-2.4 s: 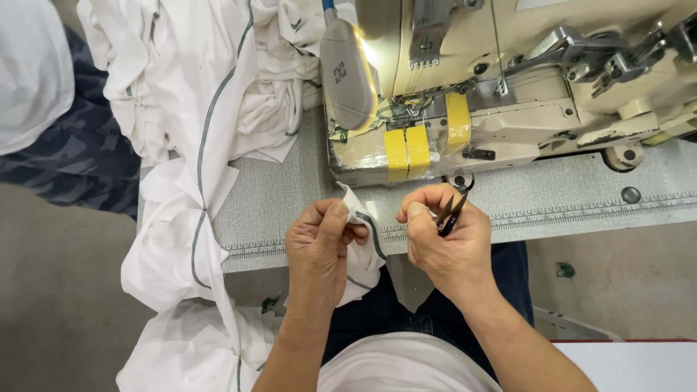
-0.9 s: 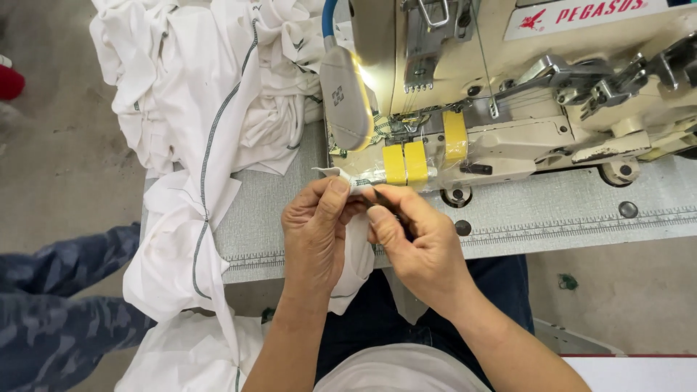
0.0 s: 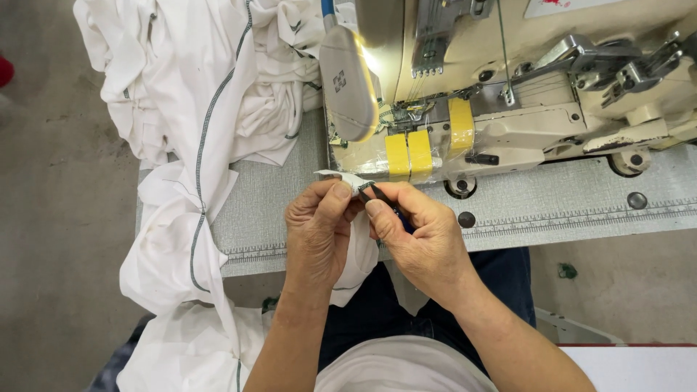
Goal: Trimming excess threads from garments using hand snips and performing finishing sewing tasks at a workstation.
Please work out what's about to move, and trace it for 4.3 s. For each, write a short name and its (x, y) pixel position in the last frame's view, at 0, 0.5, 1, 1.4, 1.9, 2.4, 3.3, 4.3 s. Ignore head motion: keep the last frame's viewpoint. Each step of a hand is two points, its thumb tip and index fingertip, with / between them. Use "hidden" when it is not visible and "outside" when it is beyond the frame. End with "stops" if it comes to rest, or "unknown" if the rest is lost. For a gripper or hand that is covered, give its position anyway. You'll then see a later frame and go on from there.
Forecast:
blue thread snips: (391, 209) (394, 210) (429, 204) (405, 207) (448, 201) (398, 232) (385, 227) (395, 228)
white garment piece with green stitching and logo: (358, 242) (361, 243) (361, 245) (359, 249) (357, 252) (359, 261) (359, 254) (367, 254)
left hand: (347, 187)/(352, 185) (351, 189)/(355, 187) (343, 199)/(349, 199) (343, 212)/(350, 214) (336, 206)/(346, 210) (351, 211)/(358, 213) (352, 196)/(362, 202) (360, 211)/(363, 217)
right hand: (372, 205)/(361, 195) (373, 205)/(361, 198) (398, 196)/(395, 186) (369, 200)/(366, 209) (426, 184)/(414, 192) (369, 216)/(363, 212) (372, 226)/(361, 217) (375, 222)/(368, 222)

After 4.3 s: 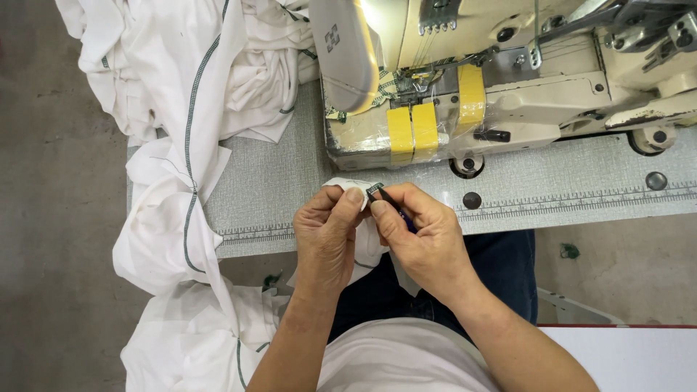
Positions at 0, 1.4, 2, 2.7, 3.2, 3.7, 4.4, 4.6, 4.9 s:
blue thread snips: (396, 210) (429, 201) (645, 214) (580, 192) stops
white garment piece with green stitching and logo: (366, 237) (366, 241) (302, 244) (306, 306) (241, 260) (308, 299) (311, 280) (305, 300) (320, 289)
left hand: (359, 192)/(362, 198) (358, 202)/(366, 203) (244, 182)/(246, 176) (313, 245)/(319, 240) (201, 120)/(206, 123) (316, 208)/(322, 187) (301, 202)/(299, 197) (309, 265)/(317, 255) (305, 226)/(315, 233)
right hand: (375, 203)/(368, 203) (395, 191)/(391, 205) (628, 185)/(632, 187) (365, 340)/(372, 225) unknown

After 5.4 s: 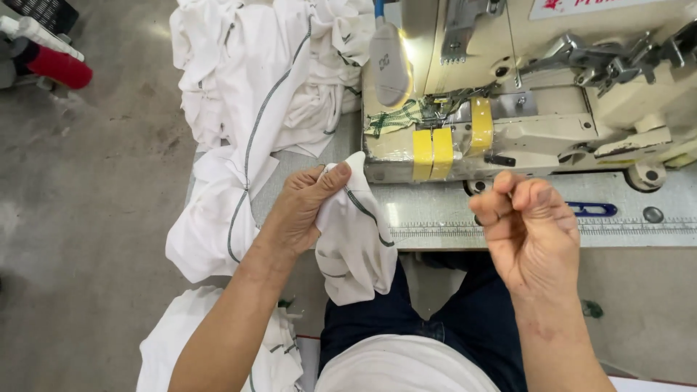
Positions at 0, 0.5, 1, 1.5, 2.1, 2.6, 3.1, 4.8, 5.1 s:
white garment piece with green stitching and logo: (354, 234) (346, 230) (291, 192) (348, 199) (297, 180) (202, 86) (289, 168) (305, 204) (352, 208)
left hand: (348, 164)/(348, 183) (349, 167)/(355, 178) (259, 85)/(267, 99) (340, 131)/(358, 133) (268, 59)/(268, 67) (180, 212)/(202, 148) (275, 228)/(285, 233) (350, 167)/(355, 161) (383, 138)/(376, 150)
right hand: (533, 186)/(518, 211) (395, 256)/(403, 267) (562, 292)/(549, 303) (518, 272)/(506, 261) (542, 307)/(533, 336) unknown

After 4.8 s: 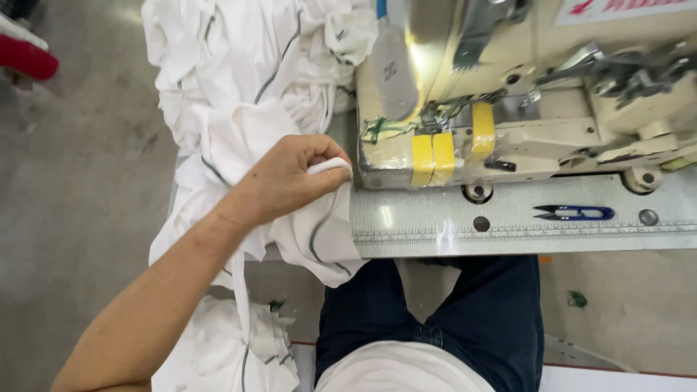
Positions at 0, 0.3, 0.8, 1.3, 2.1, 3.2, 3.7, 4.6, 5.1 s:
white garment piece with green stitching and logo: (300, 212) (349, 216) (354, 218) (364, 222) (365, 227) (238, 136) (291, 181) (399, 272) (397, 225)
left hand: (347, 173)/(353, 166) (382, 141)/(374, 154) (385, 179)/(380, 184) (385, 188)/(393, 185) (375, 190)/(385, 192) outside/(113, 17) unknown
right hand: (685, 348)/outside (430, 268)/(428, 258) (410, 185)/(410, 175) (409, 185)/(401, 182) (405, 200)/(414, 180) (591, 388)/outside unknown

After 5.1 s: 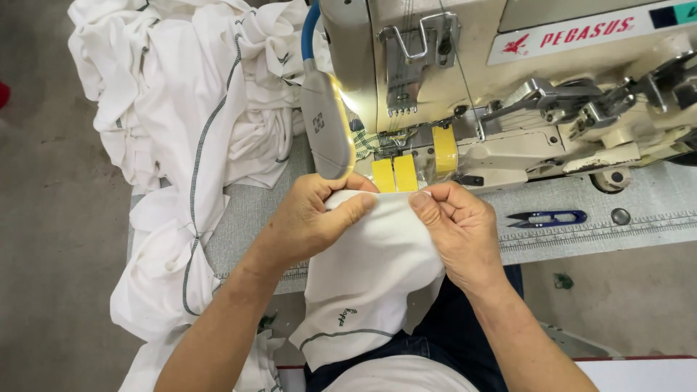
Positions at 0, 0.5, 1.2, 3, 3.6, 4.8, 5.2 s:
white garment piece with green stitching and logo: (368, 267) (377, 243) (388, 217) (386, 239) (385, 236) (377, 235) (372, 235)
left hand: (372, 199)/(379, 193) (368, 161)/(368, 155) (366, 133)/(375, 126) (347, 257)/(351, 242) (350, 255)/(348, 238) (275, 329)/(276, 303) (264, 343)/(271, 325)
right hand: (418, 193)/(415, 201) (428, 173)/(436, 179) (427, 150)/(441, 162) outside (466, 242)/(474, 243) (496, 245)/(480, 230) (465, 223)/(465, 228)

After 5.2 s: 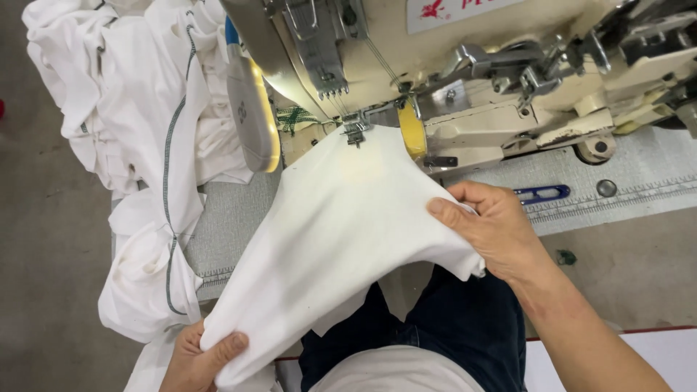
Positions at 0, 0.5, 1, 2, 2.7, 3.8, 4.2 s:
white garment piece with green stitching and logo: (343, 223) (335, 224) (331, 221) (327, 213) (326, 201) (310, 162) (309, 162)
left hand: (244, 337)/(252, 319) (226, 328)/(232, 311) (206, 302)/(211, 282) (199, 232)/(187, 234) (262, 240)/(263, 230) (367, 202)/(377, 193) (354, 204)/(352, 204)
right hand: (431, 206)/(432, 211) (435, 206)/(452, 205) (429, 198)/(429, 196) (422, 212)/(436, 226) (421, 215)/(452, 233) (403, 193)/(397, 197) (407, 189)/(422, 222)

